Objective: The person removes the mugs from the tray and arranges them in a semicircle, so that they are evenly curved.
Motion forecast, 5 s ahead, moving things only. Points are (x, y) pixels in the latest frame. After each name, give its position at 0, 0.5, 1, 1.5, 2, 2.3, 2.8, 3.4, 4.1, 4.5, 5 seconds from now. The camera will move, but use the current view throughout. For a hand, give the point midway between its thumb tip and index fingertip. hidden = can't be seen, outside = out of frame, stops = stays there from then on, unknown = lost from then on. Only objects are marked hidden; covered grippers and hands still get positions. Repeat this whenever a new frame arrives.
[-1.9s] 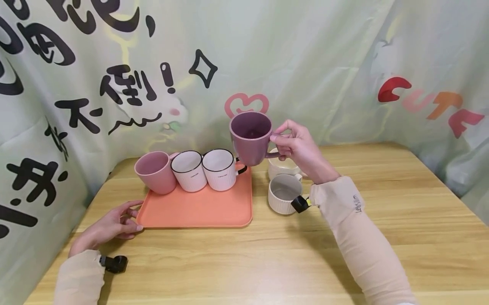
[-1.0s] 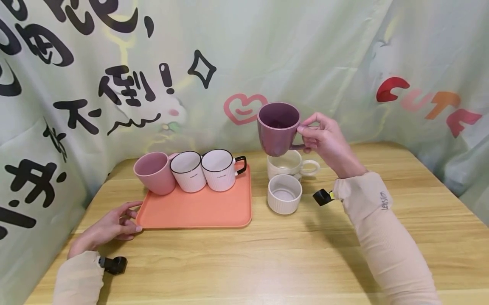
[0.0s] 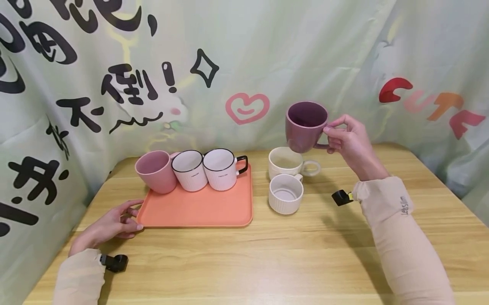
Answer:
dark purple mug: (306, 126) (314, 127) (316, 132) (315, 140) (312, 149) stops
right hand: (331, 127) (338, 129) (340, 134) (339, 141) (335, 151) (334, 155) (334, 158) (334, 158) (343, 138) (328, 127) (299, 128)

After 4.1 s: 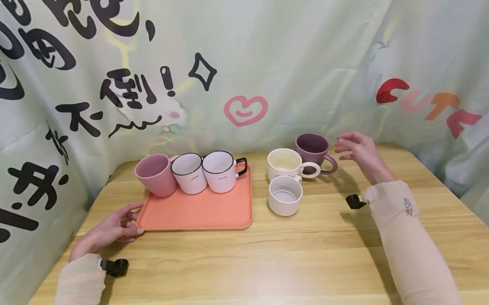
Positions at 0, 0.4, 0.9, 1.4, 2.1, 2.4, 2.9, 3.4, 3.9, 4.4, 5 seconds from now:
white mug with black rim and handle: (219, 172) (219, 172) (219, 172) (219, 172) (219, 172) (219, 172) (219, 172) (219, 172) (221, 172) (224, 169) (226, 157)
right hand: (341, 139) (326, 128) (297, 130) (273, 134) (252, 140) (244, 142) (236, 147) (236, 155) (239, 164) (239, 158) (245, 148)

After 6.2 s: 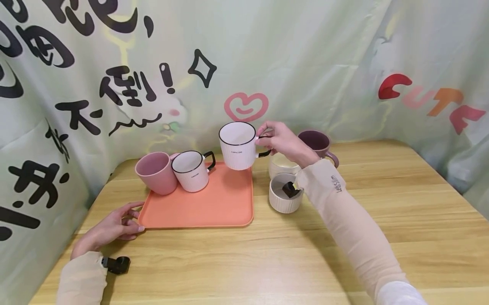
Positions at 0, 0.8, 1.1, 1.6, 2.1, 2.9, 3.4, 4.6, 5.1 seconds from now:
white mug with black rim and handle: (238, 146) (255, 135) (265, 132) (280, 129) (291, 127) (317, 120) (333, 121) (358, 134) (356, 144)
right hand: (261, 140) (279, 130) (289, 128) (305, 125) (316, 124) (343, 119) (361, 120) (383, 136) (380, 146)

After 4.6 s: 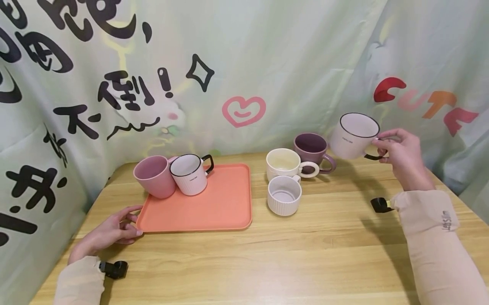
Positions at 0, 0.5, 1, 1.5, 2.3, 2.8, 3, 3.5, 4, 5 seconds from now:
white mug with black rim and handle: (354, 136) (351, 146) (346, 157) (341, 160) (341, 159) (341, 160) (341, 159) stops
right hand: (379, 138) (376, 147) (368, 158) (364, 162) (362, 163) (363, 162) (363, 162) (362, 160) (362, 159) (374, 131)

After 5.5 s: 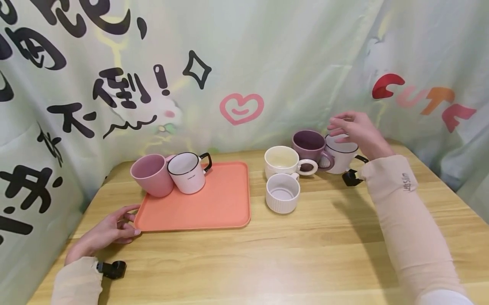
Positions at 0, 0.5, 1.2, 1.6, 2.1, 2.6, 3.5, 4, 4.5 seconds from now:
right hand: (334, 118) (304, 120) (269, 124) (251, 128) (230, 136) (219, 144) (211, 147) (211, 167) (209, 169)

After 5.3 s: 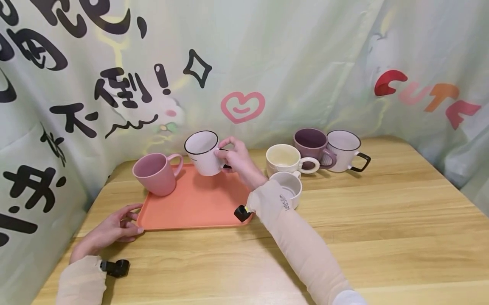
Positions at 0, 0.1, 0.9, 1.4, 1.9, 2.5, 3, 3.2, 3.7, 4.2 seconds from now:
white mug with black rim and handle: (204, 153) (204, 152) (224, 137) (243, 134) (269, 128) (297, 126) (309, 126) (315, 125) (330, 127) (344, 130)
right hand: (220, 150) (221, 149) (244, 134) (264, 132) (291, 127) (319, 125) (333, 126) (339, 125) (355, 126) (371, 132)

